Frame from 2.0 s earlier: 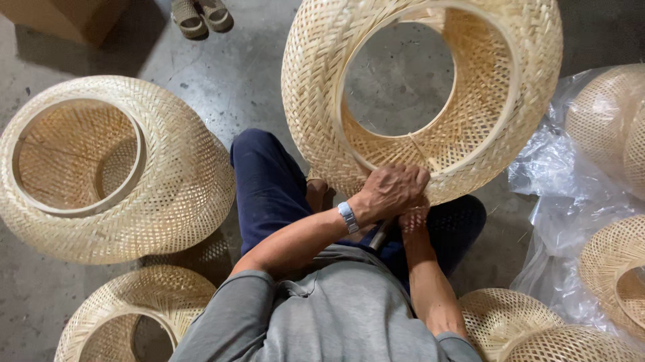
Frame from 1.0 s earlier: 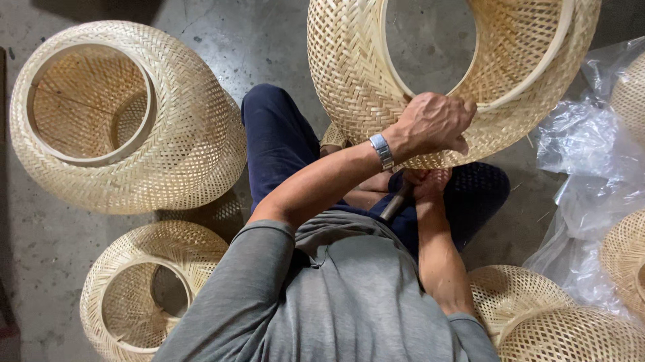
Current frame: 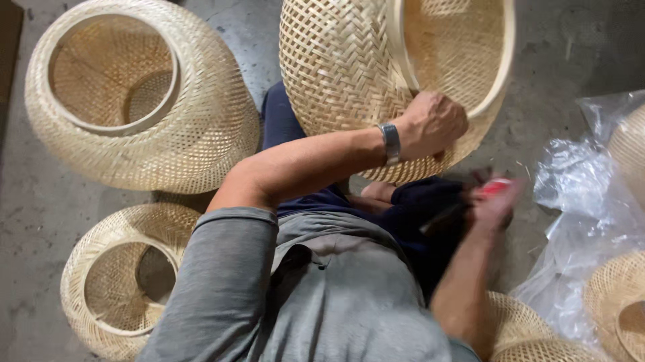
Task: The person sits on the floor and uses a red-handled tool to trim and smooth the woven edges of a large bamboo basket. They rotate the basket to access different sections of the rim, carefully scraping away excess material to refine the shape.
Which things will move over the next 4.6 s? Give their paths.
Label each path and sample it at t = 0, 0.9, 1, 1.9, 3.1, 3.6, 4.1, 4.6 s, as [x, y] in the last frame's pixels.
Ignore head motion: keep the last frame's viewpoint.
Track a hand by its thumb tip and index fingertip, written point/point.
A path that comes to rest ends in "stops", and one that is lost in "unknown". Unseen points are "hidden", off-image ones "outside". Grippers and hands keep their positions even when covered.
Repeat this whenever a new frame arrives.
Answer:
large woven bamboo basket: [395, 60] [372, 85] [374, 85] [374, 87] [383, 88] [384, 87] [382, 87] [373, 83]
red-marked knife with long handle: [472, 201] [429, 121] [429, 120] [444, 130] [434, 123] [426, 107] [439, 109] [537, 92]
left hand: [448, 145]/[451, 126] [448, 153]/[461, 136] [447, 157]/[459, 140] [446, 156]/[450, 143] [438, 166]/[432, 156] [436, 170]/[430, 165] [437, 166]/[441, 154] [415, 185]/[419, 150]
right hand: [520, 177]/[498, 161] [376, 105]/[377, 58] [372, 105]/[377, 59] [369, 111]/[351, 80] [386, 117]/[384, 67] [363, 105]/[350, 68] [365, 97]/[342, 78] [535, 80]/[544, 58]

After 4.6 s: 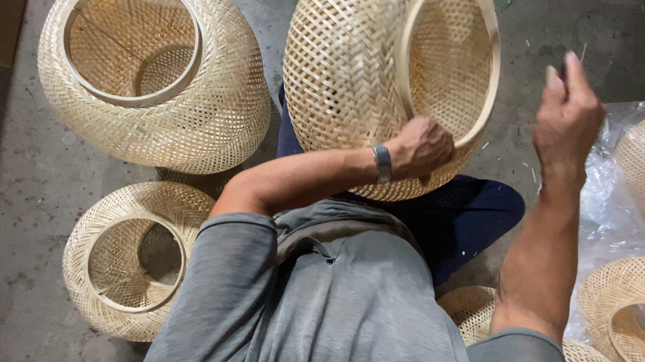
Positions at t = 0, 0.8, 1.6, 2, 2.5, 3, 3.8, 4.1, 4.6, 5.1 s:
large woven bamboo basket: [391, 78] [483, 41] [520, 52] [446, 76] [481, 50] [429, 61] [458, 76] [437, 68] [477, 71] [454, 106]
red-marked knife with long handle: [559, 101] [459, 210] [476, 210] [439, 221] [480, 227] [458, 231] [440, 234] [422, 234] [459, 225] [453, 242]
left hand: [425, 185]/[432, 150] [514, 2]/outside [489, 5]/[489, 56] outside/[483, 3] outside/[474, 30] [433, 16]/[458, 33] outside/[458, 9] outside/[476, 6] outside/[508, 44] [461, 22]/[466, 59]
right hand: [559, 88]/[571, 66] [490, 173]/[486, 150] [538, 174]/[513, 174] [482, 188]/[460, 186] [534, 195]/[512, 189] [497, 198]/[473, 194] [478, 202]/[457, 197] [448, 201]/[438, 199] [498, 191]/[486, 193] [485, 210]/[469, 205]

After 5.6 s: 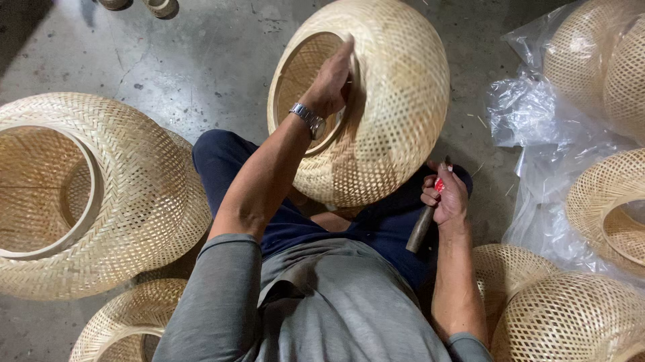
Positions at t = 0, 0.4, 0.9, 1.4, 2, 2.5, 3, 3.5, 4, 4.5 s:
large woven bamboo basket: [359, 101] [385, 69] [346, 72] [315, 74] [337, 52] [339, 30] [346, 23] [387, 35] [405, 51] [424, 55]
red-marked knife with long handle: [429, 209] [420, 205] [407, 213] [409, 211] [417, 182] [386, 189] [384, 194] hidden hidden hidden
left hand: [344, 36]/[347, 58] [329, 22]/[369, 39] [320, 32]/[331, 49] [290, 49]/[310, 50] [378, 93]/[375, 79] [409, 137]/[377, 130] [399, 127]/[372, 96] [231, 63]/[301, 33] [191, 124]/[239, 98] [241, 102]/[279, 86]
right hand: [446, 165]/[430, 165] [440, 162]/[426, 173] [422, 172]/[404, 174] [421, 170]/[403, 172] [449, 133]/[421, 140] [415, 142]/[393, 161] [413, 153]/[384, 160] [424, 137]/[398, 136] [540, 110]/[506, 98] [582, 99]/[547, 82]

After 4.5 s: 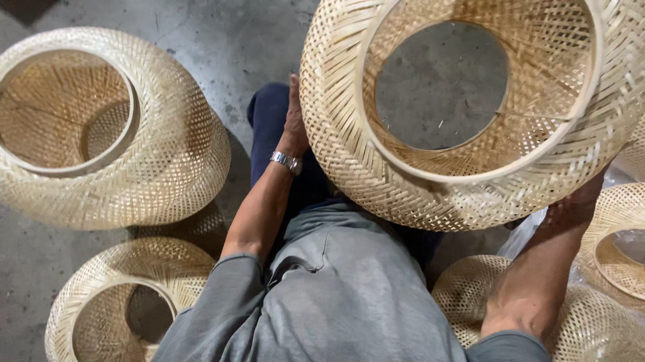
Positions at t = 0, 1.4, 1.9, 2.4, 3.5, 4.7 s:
large woven bamboo basket: [474, 72] [473, 113] [467, 103] [474, 106] [472, 79] [422, 78]
red-marked knife with long handle: hidden [571, 216] outside outside [556, 89] [541, 163]
left hand: [291, 79]/[329, 73] [313, 77]/[340, 71] [312, 78]/[339, 72] [304, 81]/[340, 73] [327, 69]/[322, 57] [447, 84]/[461, 70]
right hand: [608, 144]/[577, 124] [637, 181]/[597, 176] outside [639, 23]/[633, 28] [528, 62]/[535, 63] [496, 127]/[509, 103]

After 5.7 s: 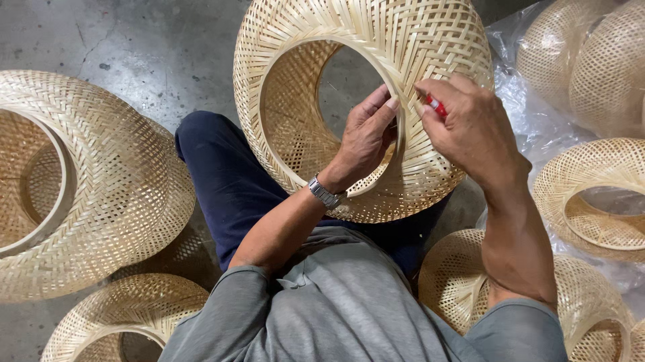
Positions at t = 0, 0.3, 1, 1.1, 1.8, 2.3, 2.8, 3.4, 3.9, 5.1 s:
large woven bamboo basket: [363, 97] [362, 96] [374, 50] [364, 50] [347, 9] outside [404, 9] [343, 73] [368, 72] [360, 76]
red-marked knife with long handle: [470, 131] [467, 134] [485, 162] [464, 167] [380, 176] [378, 169] [416, 157] [493, 132] [528, 127] [527, 118]
left hand: [392, 101]/[407, 82] [392, 101]/[407, 82] [417, 108]/[432, 83] [417, 106]/[429, 87] [386, 113]/[392, 100] [380, 117]/[378, 101] outside outside [374, 5]/[417, 1] [376, 13]/[420, 7]
right hand: [423, 109]/[419, 91] [418, 117]/[416, 92] [490, 114]/[487, 117] [460, 131]/[464, 132] [415, 141]/[395, 139] [413, 135]/[402, 132] [410, 114]/[385, 110] [497, 92]/[493, 71] [429, 104]/[452, 39] [426, 105]/[430, 53]

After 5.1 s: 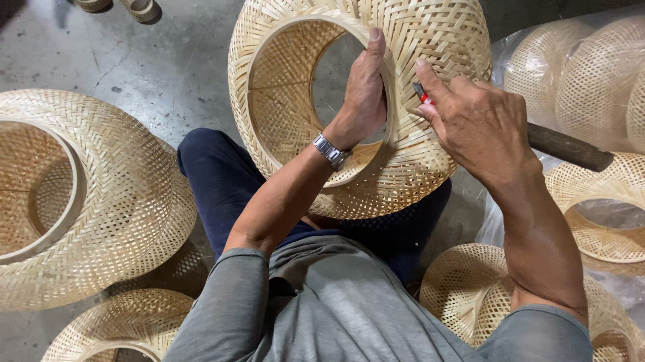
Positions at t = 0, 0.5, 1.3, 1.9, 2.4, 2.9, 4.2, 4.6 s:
large woven bamboo basket: [359, 90] [357, 90] [353, 94] [353, 93] [357, 96] [354, 94] [354, 79] [330, 84]
red-marked knife with long handle: [512, 129] [510, 128] [513, 127] [490, 137] [496, 128] [493, 128] [400, 212] [383, 228]
left hand: [374, 35]/[413, 31] [370, 32]/[409, 34] [362, 36]/[399, 42] [361, 39]/[382, 59] [362, 32]/[401, 32] [363, 32]/[398, 36] [338, 36]/[346, 44] [328, 64]/[340, 80]
right hand: [420, 117]/[422, 70] [414, 111]/[413, 80] [423, 121]/[418, 68] [399, 140]/[390, 121] [413, 119]/[412, 74] [403, 124]/[396, 102] [409, 169]/[406, 182] [387, 191]/[379, 193]

